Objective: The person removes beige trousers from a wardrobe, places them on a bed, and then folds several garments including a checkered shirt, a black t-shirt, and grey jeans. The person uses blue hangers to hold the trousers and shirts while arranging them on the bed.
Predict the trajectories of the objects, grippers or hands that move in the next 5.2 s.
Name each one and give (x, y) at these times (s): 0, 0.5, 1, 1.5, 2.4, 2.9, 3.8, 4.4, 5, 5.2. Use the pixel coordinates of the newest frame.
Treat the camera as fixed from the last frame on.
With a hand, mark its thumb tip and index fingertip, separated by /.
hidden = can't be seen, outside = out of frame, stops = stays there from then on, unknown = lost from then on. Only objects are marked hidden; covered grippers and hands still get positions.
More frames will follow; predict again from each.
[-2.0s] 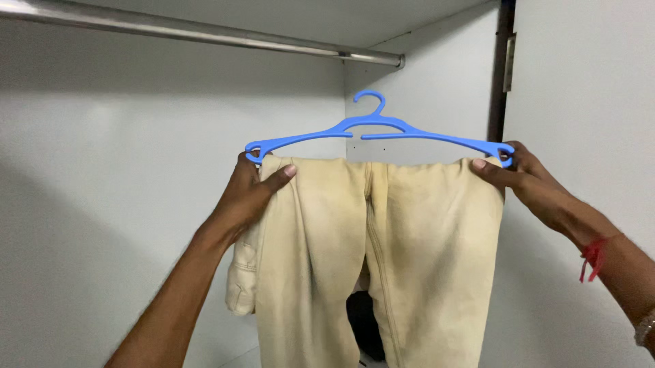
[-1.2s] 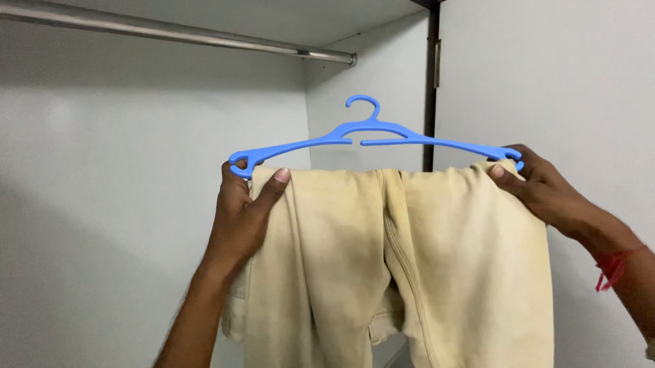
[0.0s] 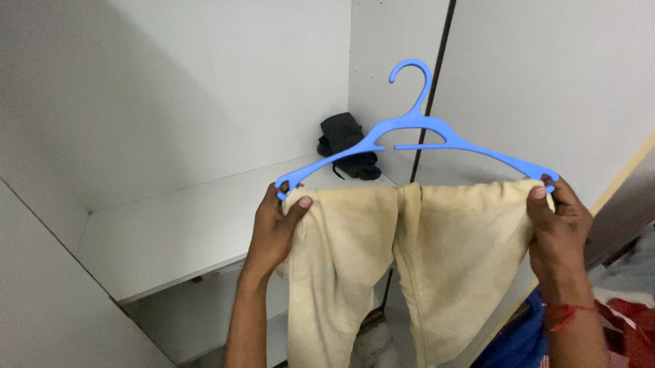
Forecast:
beige trousers on a blue hanger: (407, 245) (378, 366) outside outside hidden hidden outside outside outside outside
left hand: (309, 202)/(302, 192) (252, 302)/(245, 268) outside outside outside outside outside outside outside outside
right hand: (534, 189)/(536, 178) (564, 316)/(567, 295) outside unknown

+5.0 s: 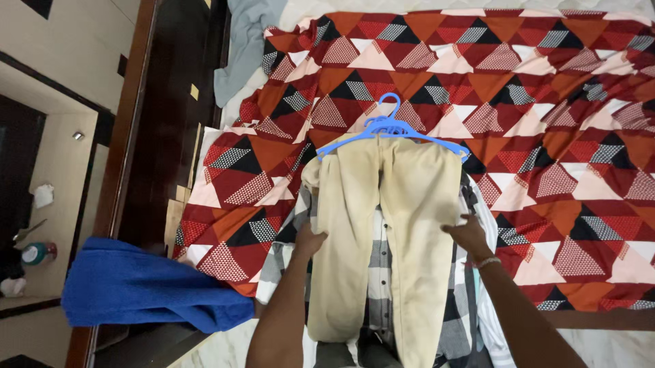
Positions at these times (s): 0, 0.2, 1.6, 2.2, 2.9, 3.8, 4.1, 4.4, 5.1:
beige trousers on a blue hanger: (389, 215) (388, 217) (400, 250) (407, 256) (407, 250) (409, 265) (407, 250) (390, 209) (389, 219)
left hand: (328, 229)/(316, 220) (323, 221)/(309, 214) (328, 241)/(299, 211) (331, 246)/(335, 243) (318, 257)/(305, 241) (331, 281)/(324, 268) (316, 234)/(314, 229) (321, 198)/(312, 190) (323, 277)/(299, 262)
right hand: (442, 225)/(464, 213) (441, 227)/(462, 214) (497, 223)/(504, 225) (557, 220)/(563, 202) (522, 253)/(521, 239) (514, 239)/(513, 240) (514, 207)/(502, 202) (467, 185)/(477, 178) (441, 291)/(462, 270)

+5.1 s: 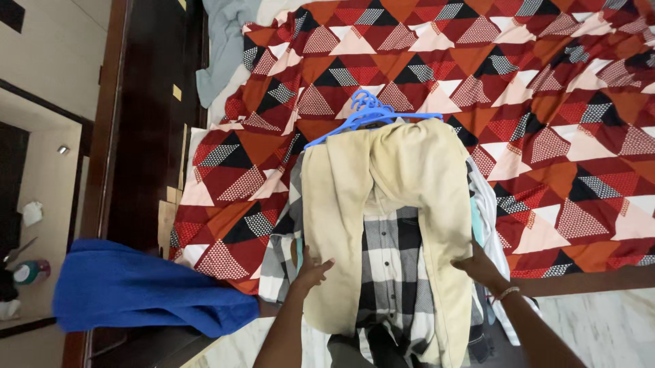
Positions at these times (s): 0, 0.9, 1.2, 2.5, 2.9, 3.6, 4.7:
beige trousers on a blue hanger: (389, 199) (392, 195) (390, 199) (381, 200) (381, 200) (368, 204) (373, 202)
stack of shirts on hangers with a checkered shirt on top: (389, 245) (389, 245) (389, 245) (389, 245) (389, 245) (358, 232) (364, 229)
left hand: (334, 260)/(307, 249) (433, 257)/(426, 256) (402, 260)/(391, 258) (342, 245)/(330, 239) (282, 206)/(274, 206) (282, 199)/(281, 204) (281, 194)/(270, 200)
right hand: (451, 260)/(468, 238) (457, 264)/(455, 250) (465, 276)/(466, 255) (449, 240)/(462, 220) (462, 187)/(477, 187) (447, 195)/(442, 198) (451, 208)/(452, 205)

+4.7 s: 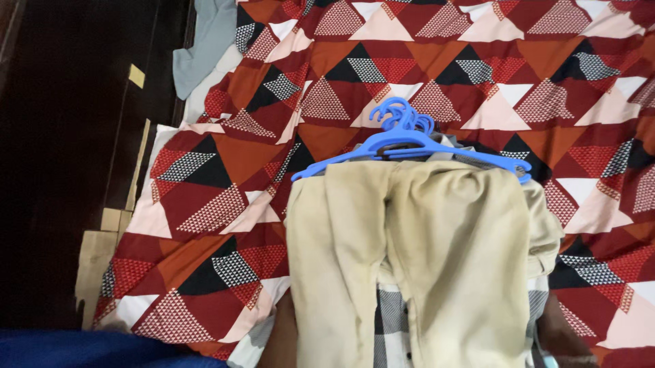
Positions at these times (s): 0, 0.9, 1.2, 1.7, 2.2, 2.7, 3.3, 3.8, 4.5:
beige trousers on a blue hanger: (404, 261) (360, 284) (311, 275) (303, 246) (302, 257) (303, 273) (296, 331) stops
stack of shirts on hangers with a checkered shirt on top: (393, 312) (361, 367) outside (301, 318) (293, 324) (296, 339) (302, 367) stops
left hand: (276, 246)/(262, 247) (240, 267)/(204, 268) (218, 283)/(171, 287) (241, 330)/(165, 330) (247, 346)/(184, 330) (233, 353)/(165, 343) outside outside outside
right hand: (526, 288)/(523, 278) (498, 286)/(482, 282) (470, 266)/(452, 268) (413, 285)/(426, 258) (414, 347)/(401, 340) (434, 297)/(462, 259) outside outside outside

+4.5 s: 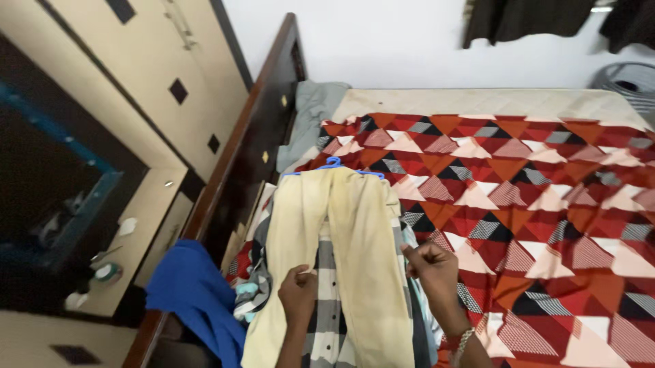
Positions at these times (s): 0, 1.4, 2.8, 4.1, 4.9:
left hand: (310, 276)/(306, 268) outside unknown
right hand: (405, 248)/(411, 263) outside/(122, 367) outside outside outside

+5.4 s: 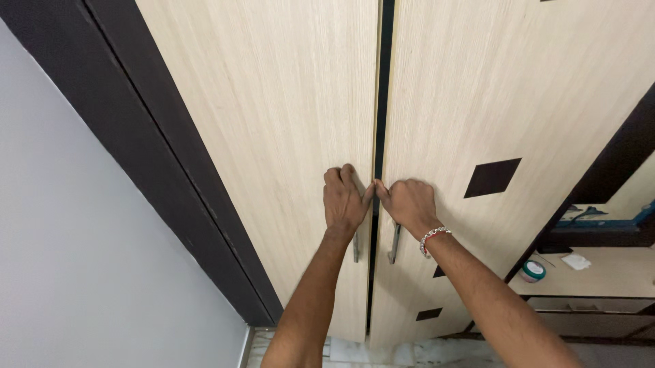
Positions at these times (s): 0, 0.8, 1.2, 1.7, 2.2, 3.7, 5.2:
light wood wardrobe door with black squares: (481, 164) (479, 167) (479, 170) (483, 176) (480, 194) (480, 194) hidden
left hand: (373, 186)/(349, 168) (366, 186)/(343, 170) (366, 192)/(345, 175) (371, 199)/(351, 177) (374, 187)/(371, 192) outside unknown
right hand: (375, 185)/(398, 206) (370, 184)/(394, 206) (369, 181)/(394, 203) (371, 178)/(396, 204) (400, 202)/(396, 222) outside unknown

